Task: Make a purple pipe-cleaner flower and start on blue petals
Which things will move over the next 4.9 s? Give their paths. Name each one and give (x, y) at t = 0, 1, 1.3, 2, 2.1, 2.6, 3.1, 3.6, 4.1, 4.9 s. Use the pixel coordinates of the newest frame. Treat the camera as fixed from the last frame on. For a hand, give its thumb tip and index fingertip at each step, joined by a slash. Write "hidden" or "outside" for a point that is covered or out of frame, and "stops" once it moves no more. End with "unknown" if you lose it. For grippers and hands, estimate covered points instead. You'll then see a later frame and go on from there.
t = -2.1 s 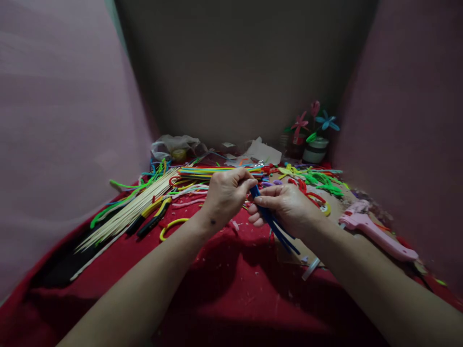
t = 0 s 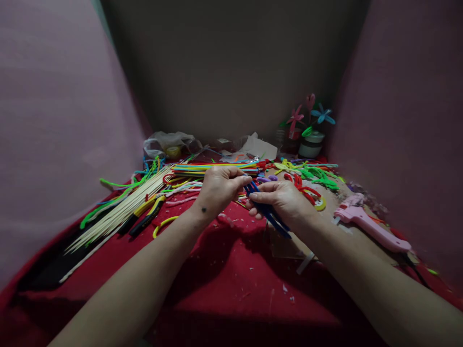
folded blue pipe-cleaner petal: (265, 209) (266, 207) (265, 205) (264, 205) (264, 205) (267, 206) (258, 205) (257, 202) (256, 203) (254, 197)
left hand: (253, 179)/(249, 185) (244, 186)/(246, 184) (245, 187)/(247, 182) (246, 183)/(245, 178) (246, 184)/(245, 179) (253, 180)/(255, 180) (247, 173)/(242, 180) (254, 179)/(246, 188) (248, 178)/(242, 179) (251, 177)/(246, 184)

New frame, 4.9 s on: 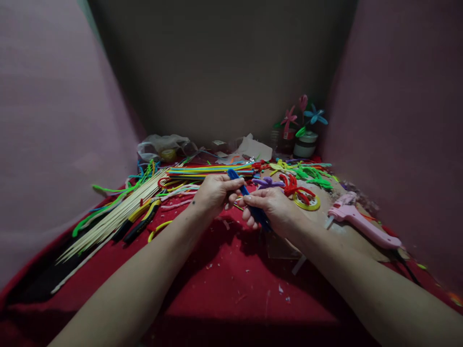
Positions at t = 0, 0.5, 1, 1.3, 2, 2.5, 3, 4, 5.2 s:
folded blue pipe-cleaner petal: (249, 200) (245, 190) (242, 187) (246, 194) (250, 199) (247, 183) (258, 197) (251, 201) (239, 179)
left hand: (246, 180)/(241, 187) (251, 186)/(244, 192) (244, 179)/(238, 184) (249, 193)/(252, 193) (246, 199)/(243, 209) (240, 186)/(243, 192) (255, 200)/(254, 208) (246, 197)/(246, 206) (252, 188)/(252, 188)
right hand: (243, 200)/(240, 206) (245, 198)/(242, 205) (247, 198)/(244, 205) (249, 202)/(248, 209) (251, 195)/(254, 207) (253, 187)/(253, 192) (258, 191)/(259, 194) (255, 201)/(257, 205) (243, 195)/(245, 203)

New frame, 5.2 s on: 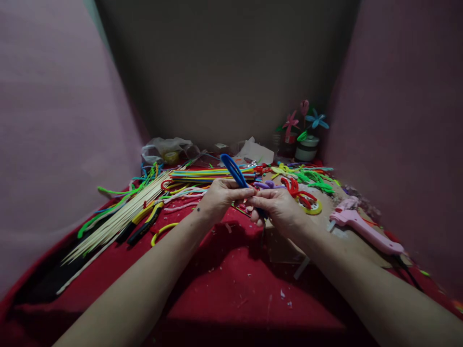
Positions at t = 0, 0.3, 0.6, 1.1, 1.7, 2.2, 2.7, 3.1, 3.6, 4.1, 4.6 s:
folded blue pipe-cleaner petal: (242, 182) (240, 184) (240, 189) (237, 187) (237, 191) (244, 198) (247, 202) (253, 211) (260, 226) (259, 226) (245, 201)
left hand: (254, 191)/(255, 191) (253, 186)/(247, 185) (244, 177)/(239, 181) (235, 171)/(232, 172) (238, 175)/(230, 182) (249, 187)/(241, 193) (250, 188)/(240, 191) (251, 188)/(243, 192) (252, 189)/(246, 196) (252, 185)/(246, 192) (242, 173)/(237, 178)
right hand: (246, 199)/(248, 206) (248, 202)/(252, 214) (246, 205)/(250, 213) (245, 206)/(251, 216) (246, 208)/(251, 216) (241, 206)/(244, 215) (243, 208)/(246, 218) (245, 199)/(245, 210) (246, 205)/(247, 214) (246, 204)/(246, 213) (240, 208)/(239, 217)

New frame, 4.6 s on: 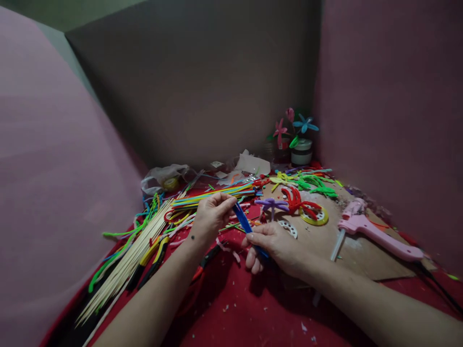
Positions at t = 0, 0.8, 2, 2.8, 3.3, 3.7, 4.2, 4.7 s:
folded blue pipe-cleaner petal: (247, 228) (258, 257) (248, 230) (233, 209) (238, 216) (238, 216) (241, 218) (246, 227)
left hand: (239, 200)/(236, 204) (243, 211)/(241, 217) (246, 217)/(241, 227) (239, 216)/(238, 222) (243, 220)/(242, 227) (245, 226)/(247, 225) (248, 226)/(249, 224) (253, 235)/(253, 238)
right hand: (244, 236)/(244, 246) (245, 233)/(243, 244) (242, 235)/(243, 247) (240, 275)/(249, 288) (244, 283)/(247, 291) (247, 286)/(250, 296) (251, 271)/(260, 279) (268, 215)/(271, 227)

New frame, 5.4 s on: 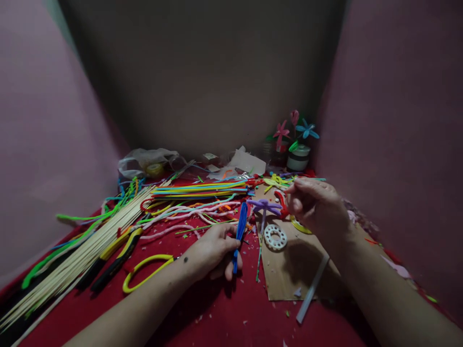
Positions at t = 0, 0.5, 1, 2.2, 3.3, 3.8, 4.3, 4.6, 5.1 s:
folded blue pipe-cleaner petal: (240, 235) (249, 255) stops
pair of long blue pipe cleaners: hidden hidden hidden hidden (240, 186) (332, 95) (209, 184) (200, 193) (232, 232)
left hand: (243, 244)/(247, 240) (243, 234)/(245, 237) (206, 194)/(211, 185) (202, 187)/(202, 190) (210, 195)/(216, 190) (210, 195)/(215, 189) (217, 194)/(221, 183) (214, 191)/(214, 198) (242, 226)/(242, 233)
right hand: (295, 181)/(289, 192) (316, 171)/(309, 181) (296, 181)/(289, 191) (244, 187)/(242, 188) (270, 179)/(267, 182) (365, 122)/(357, 124) (248, 211)/(251, 214) (234, 238)/(239, 231) (256, 199)/(240, 204)

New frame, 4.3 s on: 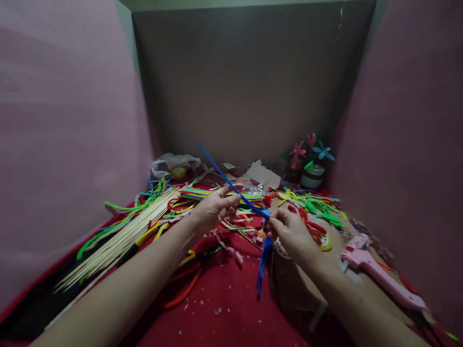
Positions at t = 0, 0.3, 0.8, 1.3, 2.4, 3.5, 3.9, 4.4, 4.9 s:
pair of long blue pipe cleaners: (235, 190) (230, 197) (256, 233) (266, 238) (267, 227) (268, 244) (277, 267) (276, 246) (283, 226)
left hand: (243, 199)/(244, 190) (241, 197)/(239, 203) (266, 230)/(264, 236) (276, 240)/(267, 250) (266, 231)/(260, 241) (256, 235)/(260, 224) (265, 248)/(262, 243) (263, 239)/(266, 231) (266, 242)/(264, 242)
right hand: (268, 218)/(271, 222) (257, 240)/(261, 234) (281, 207)/(264, 210) (269, 217)/(265, 223) (267, 226)/(262, 229) (266, 226)/(263, 237) (266, 226)/(267, 235) (269, 222)/(270, 240) (273, 219)/(280, 234)

